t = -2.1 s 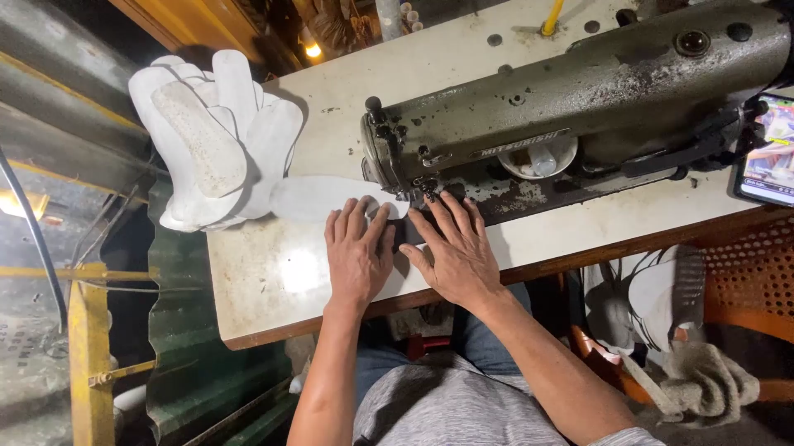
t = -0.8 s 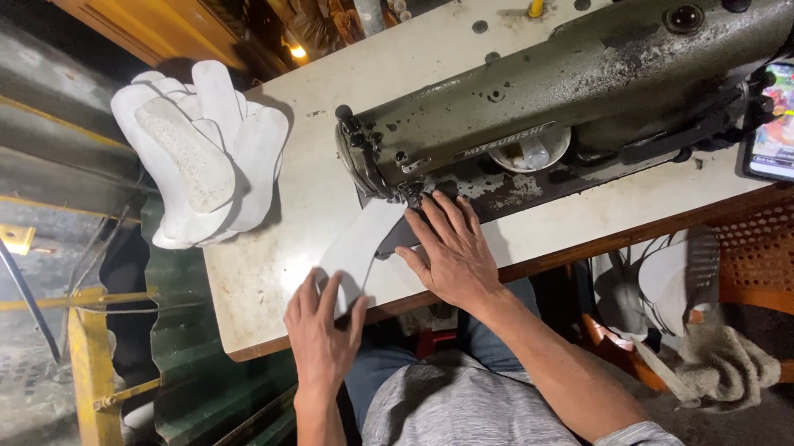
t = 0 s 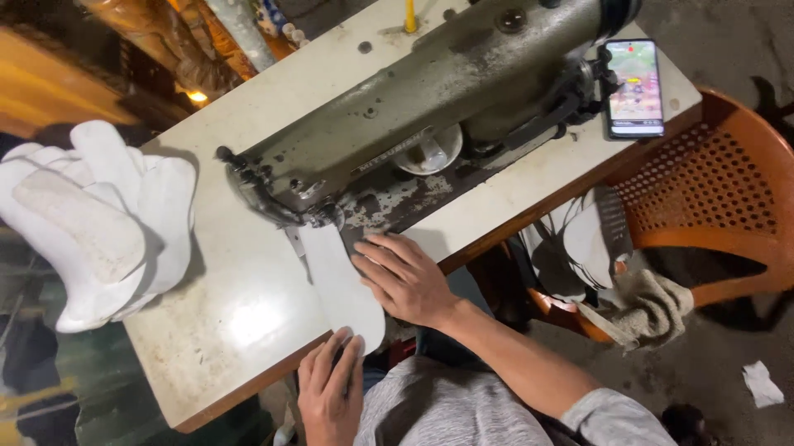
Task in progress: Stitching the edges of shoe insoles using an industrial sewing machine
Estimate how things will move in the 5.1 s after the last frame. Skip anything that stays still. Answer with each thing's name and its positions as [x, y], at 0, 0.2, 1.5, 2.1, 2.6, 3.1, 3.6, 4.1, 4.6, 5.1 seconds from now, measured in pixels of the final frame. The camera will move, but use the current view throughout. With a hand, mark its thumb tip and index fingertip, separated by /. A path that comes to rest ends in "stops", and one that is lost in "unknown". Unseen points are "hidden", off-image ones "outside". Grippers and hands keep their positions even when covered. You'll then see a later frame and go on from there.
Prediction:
white fabric insole: [340, 282] [343, 282] [347, 272] [330, 275] [323, 282] [322, 282] [327, 276] [326, 268] [327, 260] [326, 258]
white fabric insole: [588, 245] [588, 245] [586, 233] [585, 258] [387, 403] [368, 403] [327, 372] [246, 393] [235, 402] [268, 347]
left hand: [363, 356]/[359, 339] [368, 352]/[364, 335] [389, 331]/[364, 319] [374, 336]/[361, 323] [366, 347]/[349, 327] [352, 360]/[351, 327] [362, 361]/[368, 354] [283, 388]/[276, 370] [276, 407]/[282, 384] [308, 366]/[304, 344]
right hand: [361, 278]/[354, 257] [399, 305]/[378, 279] [573, 256]/[572, 259] [622, 235]/[632, 249] [425, 361]/[421, 343] [408, 363]/[402, 348] [395, 334]/[370, 313] [390, 293]/[354, 292] [387, 283]/[351, 283] [377, 297]/[359, 278]

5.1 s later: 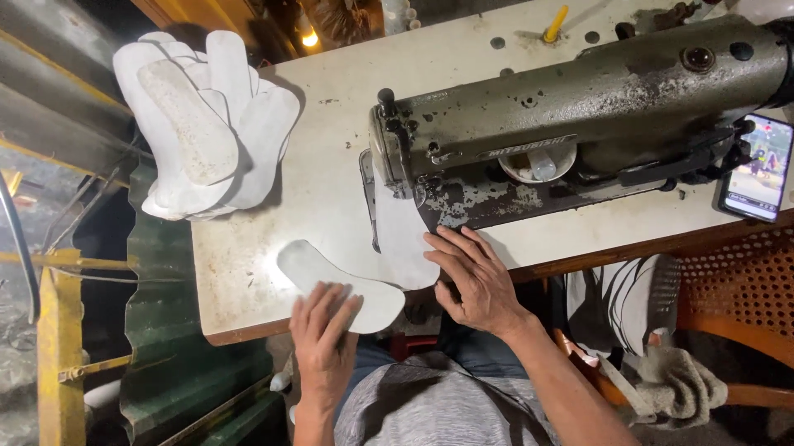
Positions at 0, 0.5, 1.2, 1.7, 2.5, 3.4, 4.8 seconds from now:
white fabric insole: [401, 225] [402, 221] [401, 216] [402, 214] [395, 203] [393, 186] [381, 163]
white fabric insole: [341, 287] [339, 278] [368, 294] [411, 334] [427, 329] [433, 318] [430, 301]
left hand: [347, 321]/[355, 298] [355, 322]/[341, 285] [370, 340]/[367, 299] [403, 356]/[406, 329] [413, 347]/[422, 318] [396, 247]/[395, 233] [387, 227]/[391, 218]
right hand: [437, 279]/[426, 255] [426, 272]/[419, 246] [426, 267]/[423, 249] [430, 254]/[423, 242] [430, 273]/[418, 250] [432, 277]/[419, 263] [426, 272]/[411, 257]

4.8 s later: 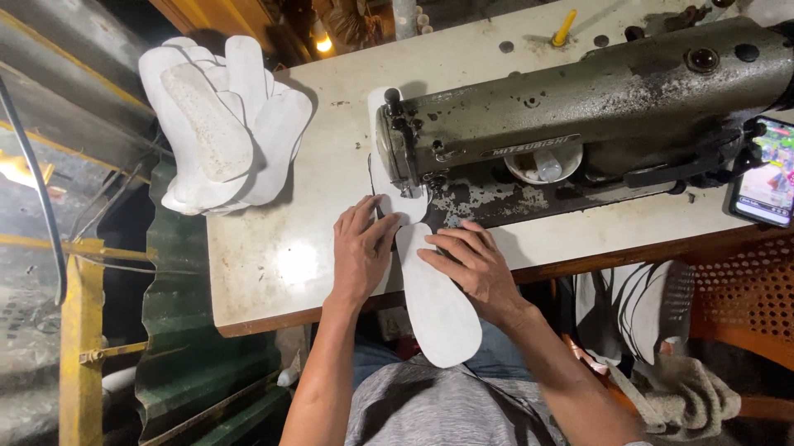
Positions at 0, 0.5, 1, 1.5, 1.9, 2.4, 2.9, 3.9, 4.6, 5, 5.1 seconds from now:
white fabric insole: [391, 164] [391, 155] [387, 148] [380, 141] [376, 135] [377, 130] [373, 121] [365, 135] [339, 174] [256, 135] [249, 157]
white fabric insole: [435, 297] [431, 285] [430, 281] [428, 276] [427, 274] [424, 270] [425, 267] [420, 257] [416, 251] [416, 247] [417, 244]
left hand: [396, 226]/[400, 217] [391, 219]/[397, 210] [392, 218]/[397, 207] [393, 219]/[397, 206] [393, 217]/[394, 201] [391, 218]/[393, 195] [388, 211]/[388, 184] [369, 203]/[365, 193] [345, 233]/[342, 232] [249, 199]/[210, 188] [218, 211]/[159, 205]
right hand: [432, 269]/[418, 254] [429, 257]/[412, 244] [431, 257]/[413, 237] [432, 254]/[412, 235] [438, 255]/[414, 232] [440, 256]/[411, 228] [441, 252]/[413, 226] [435, 243]/[422, 229] stops

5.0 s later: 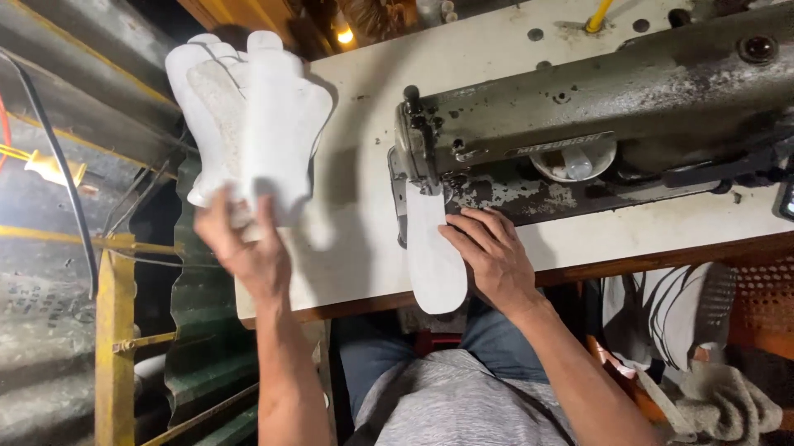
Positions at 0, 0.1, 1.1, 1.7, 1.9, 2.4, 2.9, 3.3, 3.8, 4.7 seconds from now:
white fabric insole: [275, 134] [269, 156] stops
white fabric insole: [434, 248] [435, 244] [431, 242] [435, 239] [435, 239] [433, 235] [430, 230] [429, 228] [427, 221] [424, 212]
left hand: [269, 198]/[230, 187] [239, 210]/[182, 205] [453, 306]/[434, 264] [448, 303]/[435, 259] [446, 301]/[434, 258] [445, 294]/[429, 258] [441, 289]/[426, 255] [440, 285]/[425, 256] [440, 277]/[421, 248] [435, 266]/[415, 240]

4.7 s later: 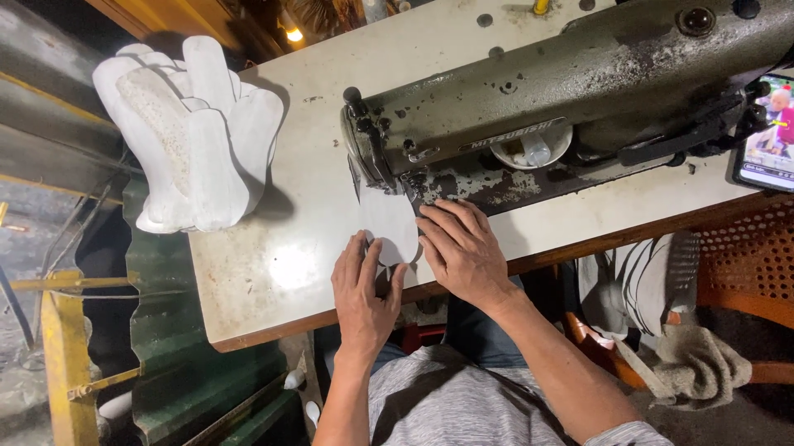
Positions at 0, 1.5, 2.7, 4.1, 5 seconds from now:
white fabric insole: [387, 211] [387, 212] [384, 196] [377, 190] [349, 155]
left hand: [405, 264]/[381, 241] [390, 242]/[363, 206] [404, 234]/[369, 192] [400, 220]/[370, 171] [385, 203]/[359, 175]
right hand: [419, 237]/[418, 223] [433, 241]/[429, 222] [413, 245]/[415, 217] [403, 250]/[409, 213] [394, 245]/[405, 206]

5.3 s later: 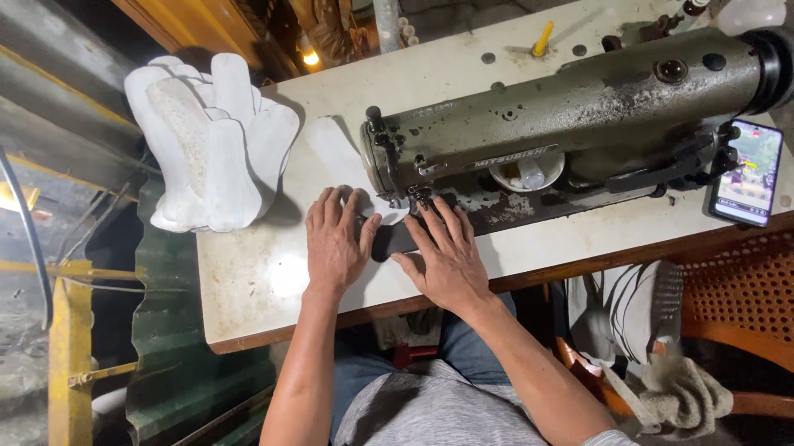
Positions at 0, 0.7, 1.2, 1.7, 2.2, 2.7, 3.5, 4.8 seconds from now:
white fabric insole: [349, 170] [337, 205] [344, 221] [350, 231] [359, 237] [367, 250] [385, 253] [394, 251]
left hand: [380, 216]/[357, 193] [373, 239]/[353, 220] [369, 243]/[350, 226] [364, 250]/[345, 237] [349, 284]/[334, 262] [351, 312]/[339, 295] [384, 332]/[382, 321] [419, 321]/[407, 293]
right hand: [395, 257]/[408, 221] [392, 258]/[405, 222] [392, 258]/[404, 221] [393, 258]/[404, 222] [395, 256]/[405, 223] [399, 255]/[406, 223] [413, 246]/[410, 225] [420, 241]/[419, 222]

